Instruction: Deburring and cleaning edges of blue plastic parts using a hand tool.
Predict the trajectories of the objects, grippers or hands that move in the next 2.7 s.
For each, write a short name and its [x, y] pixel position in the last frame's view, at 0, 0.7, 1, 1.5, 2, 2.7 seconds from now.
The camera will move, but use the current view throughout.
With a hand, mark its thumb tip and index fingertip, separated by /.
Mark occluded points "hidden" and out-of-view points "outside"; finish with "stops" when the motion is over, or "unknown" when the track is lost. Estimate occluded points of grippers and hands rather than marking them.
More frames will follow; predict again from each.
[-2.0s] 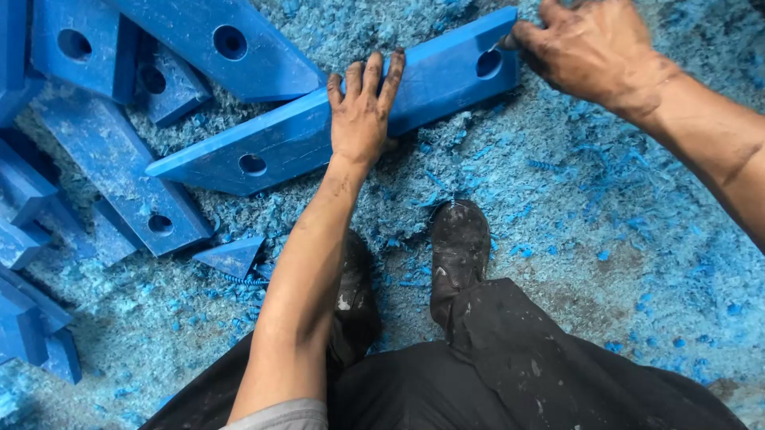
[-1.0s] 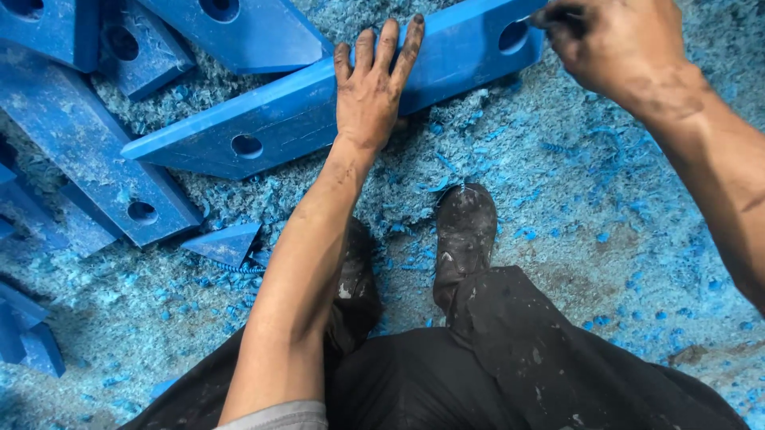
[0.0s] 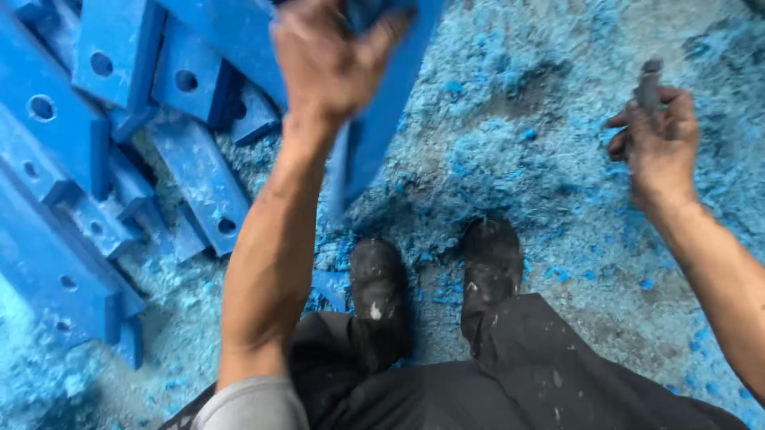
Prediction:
grey deburring hand tool: [649, 96] [485, 96] [439, 94] [443, 103] [434, 98] [589, 186]
blue plastic bar with angled end and two holes: [377, 72] [313, 115] [322, 118] [320, 107] [323, 106] [381, 140]
left hand: [406, 18]/[369, 5] [385, 149]/[375, 71] [378, 140]/[368, 63] [375, 133]/[371, 53] [378, 131]/[377, 55] [439, 172]/[481, 121]
right hand: [625, 113]/[638, 113] [478, 109]/[480, 91] [446, 100]/[450, 81] [458, 118]/[462, 107] [427, 103]/[432, 93] [558, 195]/[597, 166]

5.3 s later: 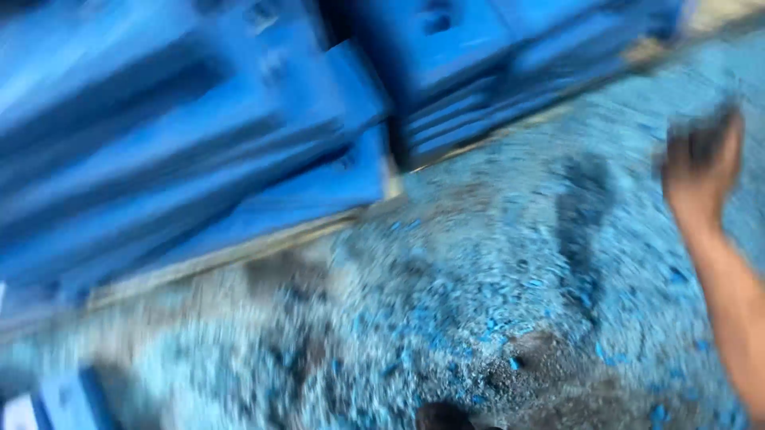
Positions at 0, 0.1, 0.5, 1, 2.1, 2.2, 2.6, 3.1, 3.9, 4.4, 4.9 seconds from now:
grey deburring hand tool: [705, 137] [599, 212] [395, 349] [374, 412] outside outside outside outside outside [291, 391] [291, 410]
right hand: [673, 139]/[715, 112] [575, 218]/[593, 222] [396, 367]/[392, 352] [377, 424]/[367, 399] outside outside outside outside outside [294, 404]/[300, 386] [295, 423]/[295, 403]

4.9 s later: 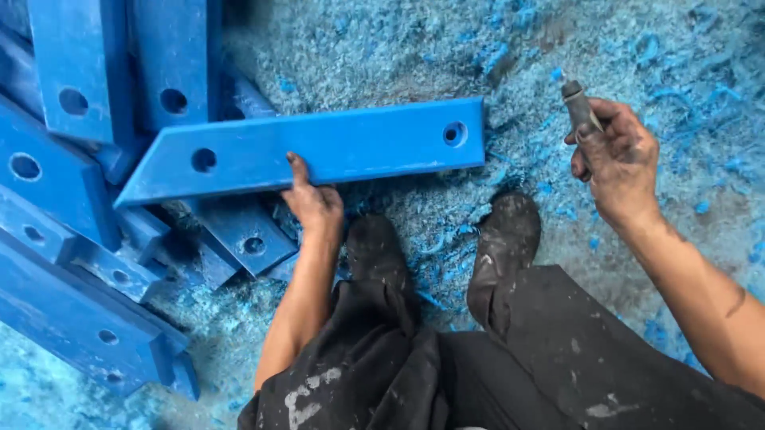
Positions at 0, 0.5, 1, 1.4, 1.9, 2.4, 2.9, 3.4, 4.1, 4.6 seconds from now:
grey deburring hand tool: [582, 116] [487, 137] [462, 101] [483, 122] [474, 102] [581, 135] [709, 294] outside outside [669, 270]
blue plastic bar with pointed end and two holes: [317, 149] [322, 152] [323, 143] [315, 139] [318, 136] [341, 137] [529, 185] outside hidden hidden
scratched blue plastic bar with two holes: [177, 57] [177, 57] [177, 57] [177, 57] [177, 57] [177, 57] [177, 57] [177, 57] [177, 57] outside
left hand: [292, 153]/[287, 148] [372, 179]/[354, 120] [382, 173]/[372, 93] [378, 165]/[369, 85] [377, 166]/[376, 86] [378, 166]/[390, 94] [515, 239]/[642, 212] outside [310, 21]/outside [263, 0]/outside
right hand: [582, 132]/[585, 113] [498, 149]/[489, 126] [488, 95]/[464, 93] [498, 132]/[485, 116] [478, 106]/[468, 97] [549, 152]/[577, 131] [666, 306]/[724, 267] outside outside [629, 280]/[635, 261]

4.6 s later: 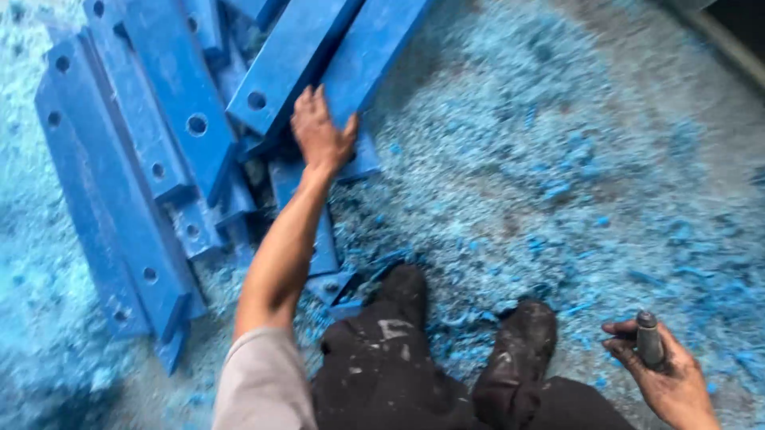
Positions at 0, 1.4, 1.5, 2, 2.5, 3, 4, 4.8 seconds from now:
grey deburring hand tool: [649, 339] [576, 259] [532, 233] [426, 179] [437, 208] [447, 191] [444, 207] [426, 197]
scratched blue plastic bar with two holes: [368, 50] [369, 186] [350, 197] [320, 209] [319, 206] [316, 205] [308, 192] [311, 192]
left hand: [355, 114]/[318, 85] [373, 225]/[353, 162] [380, 226]/[355, 165] [377, 232]/[362, 169] [380, 227]/[366, 163] [379, 226]/[366, 162] [380, 218]/[373, 156] [385, 216]/[380, 155]
right hand: [617, 346]/[621, 331] [560, 269]/[561, 252] [525, 247]/[522, 230] [438, 182]/[435, 173] [442, 216]/[441, 201] [440, 198]/[435, 188] [444, 217]/[439, 203] [426, 202]/[423, 193]

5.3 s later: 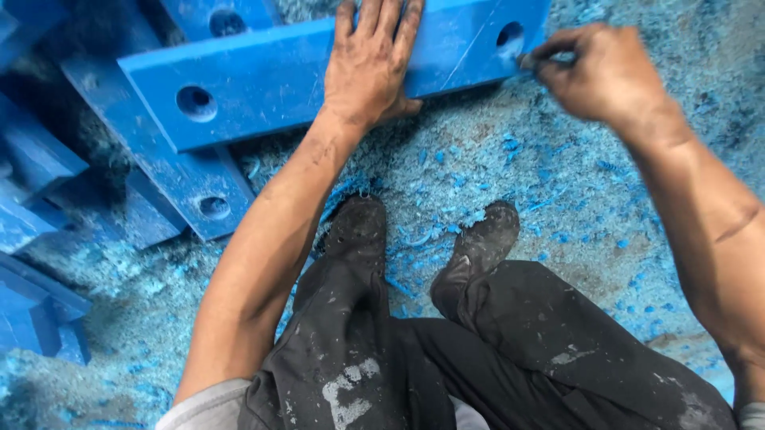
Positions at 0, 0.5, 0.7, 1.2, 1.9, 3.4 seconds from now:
grey deburring hand tool: [544, 54] [535, 17] [558, 110] [652, 122] [531, 76] [454, 58]
scratched blue plastic bar with two holes: [341, 67] [333, 69] [340, 85] [307, 76] [279, 81] [259, 74]
left hand: [412, 103]/outside [408, 103]/outside [401, 118]/[399, 3] outside [351, 99]/outside [330, 109]/outside
right hand: [547, 58]/[540, 47] [550, 4]/[554, 12] [579, 99]/[567, 94] [654, 134]/[642, 114] [536, 84]/[532, 57] [454, 50]/[451, 41]

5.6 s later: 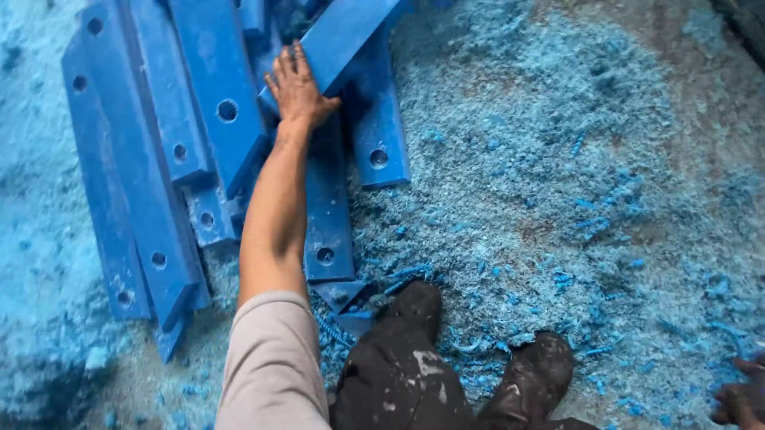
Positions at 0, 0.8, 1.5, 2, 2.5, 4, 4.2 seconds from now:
grey deburring hand tool: hidden [540, 280] [489, 208] [482, 244] [498, 213] [490, 224] [491, 209]
blue plastic bar with two holes: [335, 42] [384, 212] [373, 223] [367, 222] [367, 219] [372, 220] [376, 219]
left hand: [338, 100]/[291, 42] [370, 264]/[359, 199] [406, 251]/[407, 191] [405, 250]/[407, 190] [404, 247]/[404, 188] [403, 242]/[402, 183] [408, 246]/[411, 185]
right hand: [738, 376]/[742, 360] [535, 294]/[535, 265] [498, 224]/[495, 201] [487, 260]/[481, 240] [491, 213]/[501, 207] [497, 238]/[496, 220] [506, 220]/[494, 206]

